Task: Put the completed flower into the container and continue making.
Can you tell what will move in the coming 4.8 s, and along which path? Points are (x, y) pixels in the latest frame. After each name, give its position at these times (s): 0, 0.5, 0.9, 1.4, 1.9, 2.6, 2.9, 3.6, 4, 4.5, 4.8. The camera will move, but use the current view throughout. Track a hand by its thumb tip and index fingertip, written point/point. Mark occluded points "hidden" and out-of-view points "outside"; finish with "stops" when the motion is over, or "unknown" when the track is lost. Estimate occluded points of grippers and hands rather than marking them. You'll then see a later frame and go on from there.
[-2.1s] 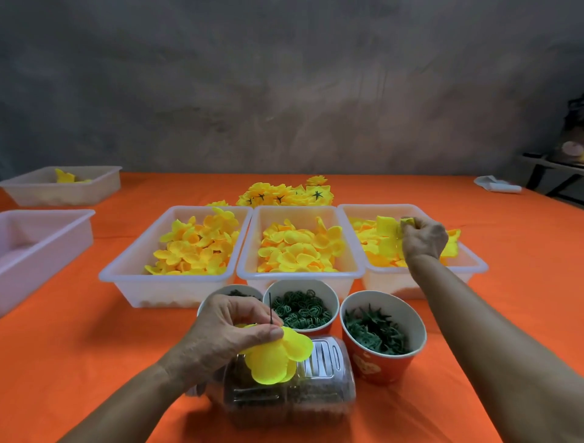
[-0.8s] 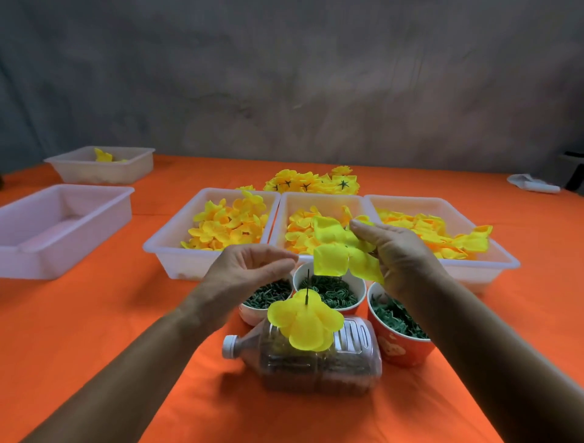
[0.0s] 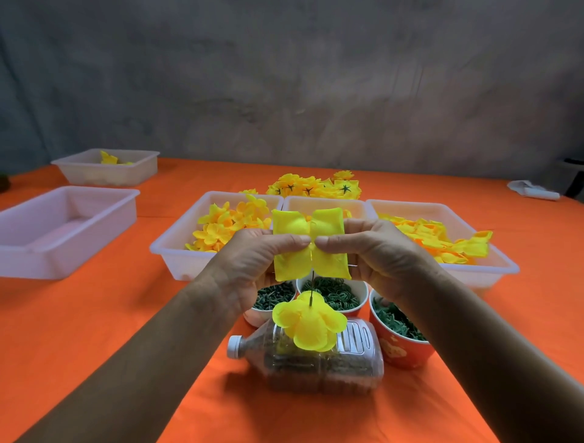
yellow fabric petal layer: (311, 244) (311, 248) (311, 257) (313, 266) (313, 270) (313, 273) (314, 273) (312, 277) (314, 287) (313, 290) (312, 292)
left hand: (313, 244)/(309, 240) (312, 246)/(306, 243) (309, 260)/(309, 258) (313, 265)/(309, 263) (313, 271)/(309, 270) (317, 279)/(315, 271) (316, 279)/(316, 271) (311, 269)/(311, 270) (307, 281)/(308, 272) (305, 279)/(303, 281) (302, 285)/(301, 283)
right hand: (317, 250)/(309, 237) (313, 252)/(308, 239) (309, 262)/(316, 244) (309, 265)/(316, 249) (310, 274)/(312, 263) (312, 276)/(314, 266) (310, 277)/(313, 267) (309, 278)/(305, 273) (312, 286)/(316, 279) (314, 289)/(314, 271) (313, 291)/(309, 276)

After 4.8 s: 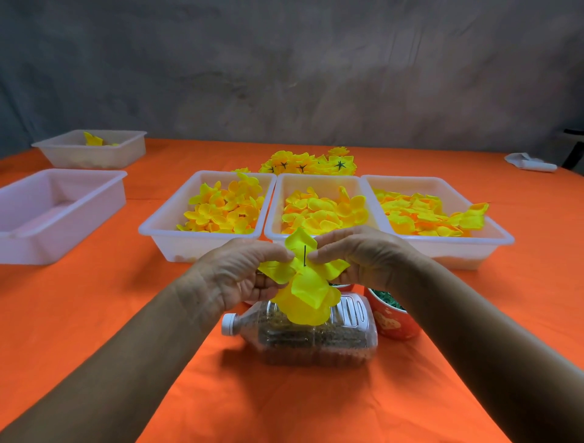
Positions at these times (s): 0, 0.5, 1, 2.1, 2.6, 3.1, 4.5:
yellow fabric petal layer: (305, 268) (303, 271) (303, 275) (304, 279) (305, 280) (306, 282) (304, 291)
left hand: (294, 261)/(294, 258) (292, 268)/(293, 263) (298, 274)/(303, 267) (298, 281)/(297, 273) (298, 278)/(296, 274) (296, 284)/(290, 276) (312, 285)/(305, 285)
right hand: (306, 266)/(302, 251) (313, 270)/(307, 254) (311, 277)/(305, 259) (311, 282)/(308, 263) (310, 279)/(309, 261) (309, 283)/(309, 268) (310, 286)/(310, 271)

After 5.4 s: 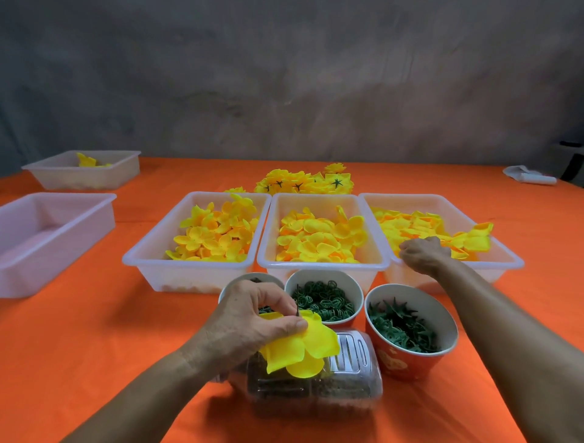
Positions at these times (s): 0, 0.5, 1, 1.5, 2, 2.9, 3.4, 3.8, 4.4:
yellow fabric petal layer: (297, 337) (297, 335) (300, 336) (301, 339) (301, 340) (296, 340) (294, 350) stops
yellow fabric petal layer: hidden hidden hidden (414, 233) (429, 220) (339, 240) (303, 244) (295, 257) (297, 265)
left hand: (308, 324)/(297, 324) (307, 323)/(298, 323) (307, 322)/(296, 324) (307, 321)/(295, 324) (308, 322)/(297, 325) (302, 323)/(299, 313) (259, 213)/(274, 241) (281, 256)/(278, 241) (289, 260)/(269, 217)
right hand: (413, 252)/(403, 262) (406, 249)/(403, 258) (402, 247)/(401, 259) (421, 228)/(425, 223) (435, 222)/(451, 217) (345, 236)/(351, 224) (307, 244)/(308, 230) (337, 242)/(322, 214) (297, 274)/(299, 251)

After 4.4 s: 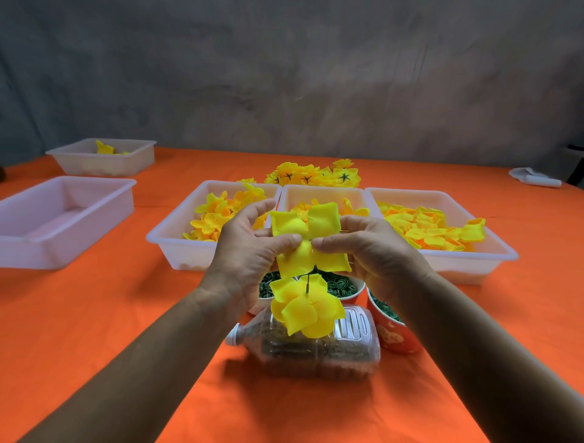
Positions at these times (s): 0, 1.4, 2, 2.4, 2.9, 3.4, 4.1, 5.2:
yellow fabric petal layer: (308, 240) (309, 255) (310, 260) (310, 260) (308, 260) (308, 259) (309, 263) (310, 272)
left hand: (302, 236)/(285, 198) (309, 255)/(300, 241) (307, 259)/(298, 238) (307, 262)/(298, 234) (309, 265)/(306, 245) (309, 266)/(305, 248) (307, 261)/(310, 258) (306, 271)/(308, 259)
right hand: (309, 248)/(311, 229) (306, 257)/(320, 245) (304, 262)/(307, 249) (307, 265)/(315, 243) (305, 266)/(305, 246) (307, 266)/(302, 253) (306, 263)/(306, 256) (307, 271)/(312, 253)

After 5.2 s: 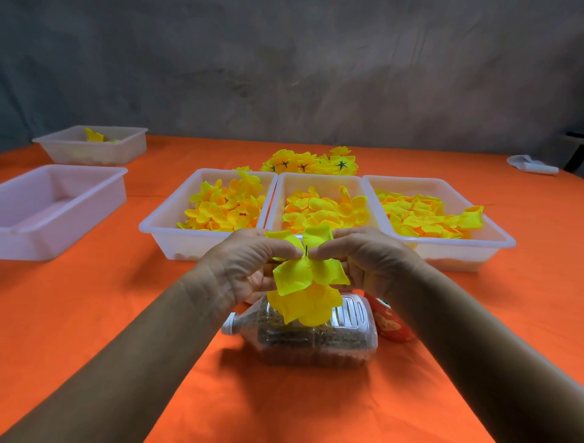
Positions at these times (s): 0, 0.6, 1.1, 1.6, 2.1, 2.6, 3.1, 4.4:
yellow fabric petal layer: (307, 260) (306, 262) (306, 267) (305, 273) (304, 277) (304, 275) (303, 277) (308, 291)
left hand: (303, 259)/(305, 247) (298, 252)/(295, 241) (297, 265)/(294, 250) (298, 272)/(297, 258) (297, 279)/(300, 262) (298, 279)/(300, 262) (298, 280)/(300, 260) (318, 285)/(305, 278)
right hand: (304, 260)/(309, 241) (305, 258)/(310, 245) (308, 265)/(303, 242) (309, 275)/(300, 254) (307, 278)/(298, 255) (307, 274)/(300, 247) (304, 282)/(298, 253) (311, 283)/(313, 264)

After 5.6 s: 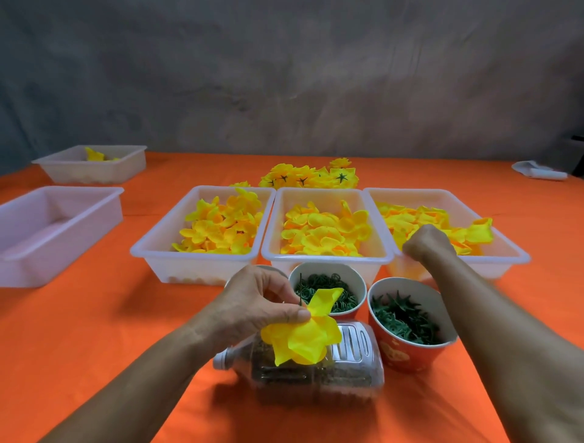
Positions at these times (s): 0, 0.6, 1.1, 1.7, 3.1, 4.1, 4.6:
yellow fabric petal layer: hidden (419, 213) (363, 212) (309, 248) (310, 250) (302, 258) (304, 273)
left hand: (310, 317)/(298, 312) (314, 319)/(300, 315) (302, 318)/(303, 300) (309, 249)/(303, 247) (297, 230)/(294, 236) (302, 254)/(294, 239) (302, 272)/(295, 259)
right hand: (414, 250)/(416, 250) (421, 209)/(430, 213) (359, 221)/(356, 213) (310, 263)/(303, 243) (317, 251)/(312, 230) (296, 257)/(301, 232) (298, 276)/(299, 252)

